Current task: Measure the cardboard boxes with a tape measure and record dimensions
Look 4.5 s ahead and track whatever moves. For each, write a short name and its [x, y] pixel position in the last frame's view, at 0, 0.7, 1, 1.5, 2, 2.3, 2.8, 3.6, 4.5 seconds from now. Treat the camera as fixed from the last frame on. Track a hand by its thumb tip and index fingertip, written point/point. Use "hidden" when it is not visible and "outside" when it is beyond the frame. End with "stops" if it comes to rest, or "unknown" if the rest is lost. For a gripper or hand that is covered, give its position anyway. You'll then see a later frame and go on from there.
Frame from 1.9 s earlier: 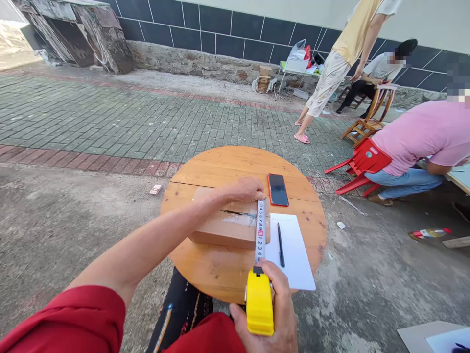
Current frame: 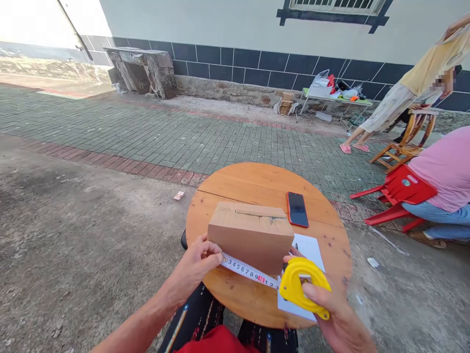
yellow tape measure: [303, 286] [286, 295] [264, 287] [249, 278] [246, 281] [246, 291] [253, 294] [266, 292] [246, 289]
brown cardboard box: [250, 238] [245, 222] stops
left hand: [222, 254]/[219, 262] [232, 208]/[229, 211] [253, 197]/[250, 196] [248, 197]/[247, 199] [248, 198]/[249, 200] [248, 198]/[250, 198] [248, 198]/[250, 198] [249, 188]/[249, 190] [215, 299]/[222, 283]
right hand: [307, 281]/[290, 258] [264, 286]/[270, 245] [235, 266]/[261, 237] [227, 254]/[251, 230] [225, 259]/[248, 236] [225, 269]/[246, 246] [226, 275]/[248, 248] [240, 274]/[256, 250] [252, 305]/[237, 284]

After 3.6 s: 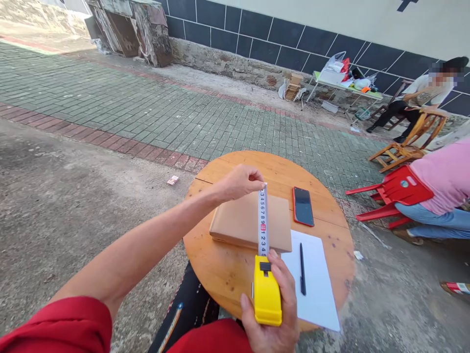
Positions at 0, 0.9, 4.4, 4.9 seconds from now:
yellow tape measure: [267, 291] [247, 300] [245, 274] [245, 274]
left hand: [263, 186]/[261, 188] [218, 312]/[224, 290] unknown
right hand: [251, 291]/[275, 268] [257, 315]/[242, 295] unknown

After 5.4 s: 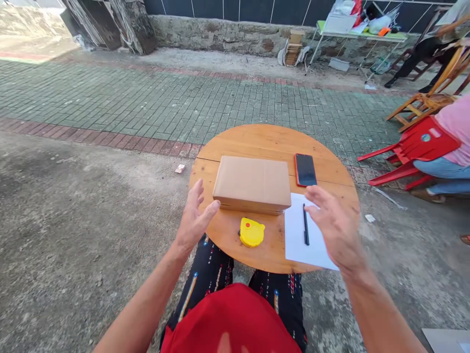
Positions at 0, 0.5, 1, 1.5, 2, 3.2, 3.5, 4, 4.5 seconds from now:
yellow tape measure: [251, 232] [251, 232] [238, 219] stops
black pen: [305, 225] [305, 225] [305, 225] [304, 227] [325, 231] [322, 213] [321, 212] stops
left hand: [218, 201]/[201, 178] [216, 194]/[208, 181] [236, 232]/[235, 215] [284, 258]/[295, 248] [295, 257]/[302, 246] [295, 245]/[301, 233] stops

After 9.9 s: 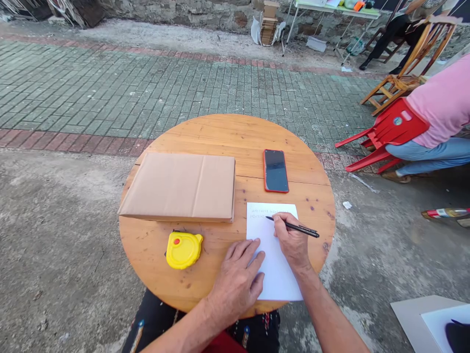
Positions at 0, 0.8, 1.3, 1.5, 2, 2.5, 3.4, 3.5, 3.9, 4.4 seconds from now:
black pen: [293, 227] [295, 226] [294, 225] [293, 226] [294, 226] [308, 227] [286, 244] [288, 246] [283, 223] [285, 236]
left hand: [258, 272]/[266, 256] [258, 272]/[266, 256] [258, 272]/[267, 256] [258, 272]/[266, 256] [258, 272]/[266, 256] [258, 271]/[266, 256] [258, 274]/[267, 258] [258, 274]/[267, 258] [260, 270]/[268, 253] [216, 324]/[231, 310]
right hand: [277, 216]/[273, 220] [279, 215]/[275, 219] [278, 215]/[274, 219] [278, 216]/[274, 218] [279, 216]/[274, 220] [291, 215]/[287, 215] [293, 238]/[278, 228] [295, 240]/[280, 228] [287, 235]/[278, 224] [298, 239]/[291, 225]

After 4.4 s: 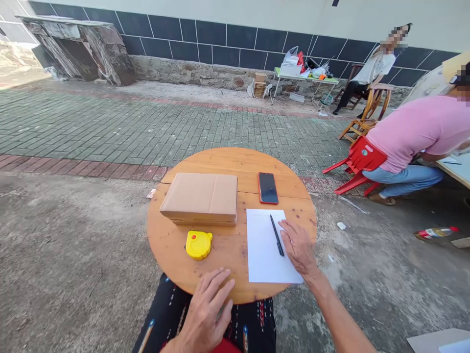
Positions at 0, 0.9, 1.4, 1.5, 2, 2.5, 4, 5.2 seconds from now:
yellow tape measure: [198, 244] [202, 245] [204, 245] [204, 242] [204, 245] [204, 254] [262, 269] [230, 313]
brown cardboard box: [201, 198] [201, 198] [201, 198] [201, 198] [201, 198] [201, 198] [201, 247] [194, 239]
left hand: [225, 296]/[237, 281] [189, 263]/[186, 237] [186, 264]/[188, 237] [183, 260]/[187, 236] [180, 247]/[184, 236] [183, 249]/[187, 239] [164, 266]/[164, 245] [204, 332]/[204, 343]
right hand: [285, 232]/[279, 224] [201, 257]/[204, 234] [199, 259]/[204, 235] [198, 260]/[204, 236] [198, 263]/[204, 237] [203, 264]/[204, 253] [273, 256]/[261, 251] [240, 328]/[228, 301]

